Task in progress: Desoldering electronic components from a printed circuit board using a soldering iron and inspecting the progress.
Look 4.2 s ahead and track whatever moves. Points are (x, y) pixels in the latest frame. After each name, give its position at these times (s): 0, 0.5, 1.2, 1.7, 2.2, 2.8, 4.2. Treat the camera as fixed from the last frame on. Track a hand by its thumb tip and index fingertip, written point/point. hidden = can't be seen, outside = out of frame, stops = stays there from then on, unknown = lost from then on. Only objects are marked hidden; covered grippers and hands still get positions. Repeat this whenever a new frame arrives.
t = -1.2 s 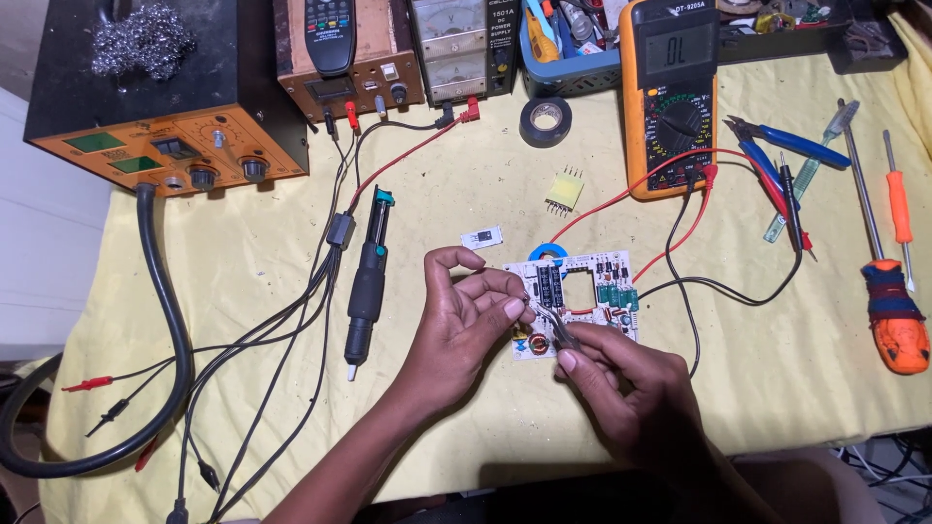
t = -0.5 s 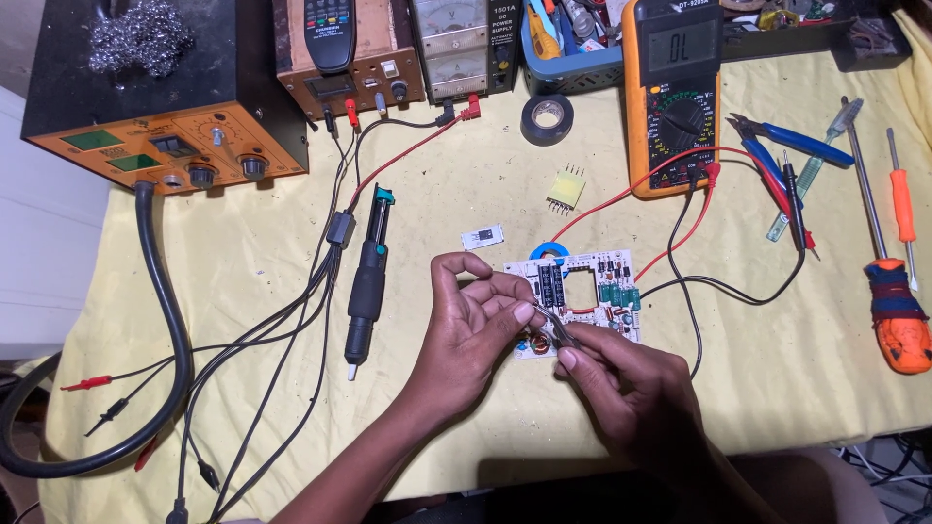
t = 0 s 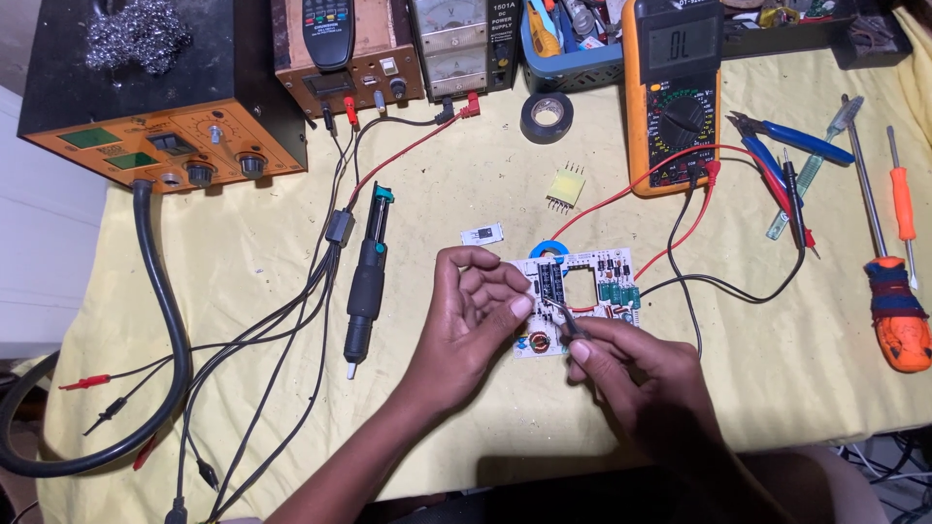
metal tweezers: (571, 325) (580, 334) (573, 341) stops
left hand: (522, 303)/(495, 274) (519, 296)/(505, 254) (536, 302)/(529, 268) stops
right hand: (578, 348)/(563, 327) (585, 347)/(574, 354) (587, 359)/(582, 366) stops

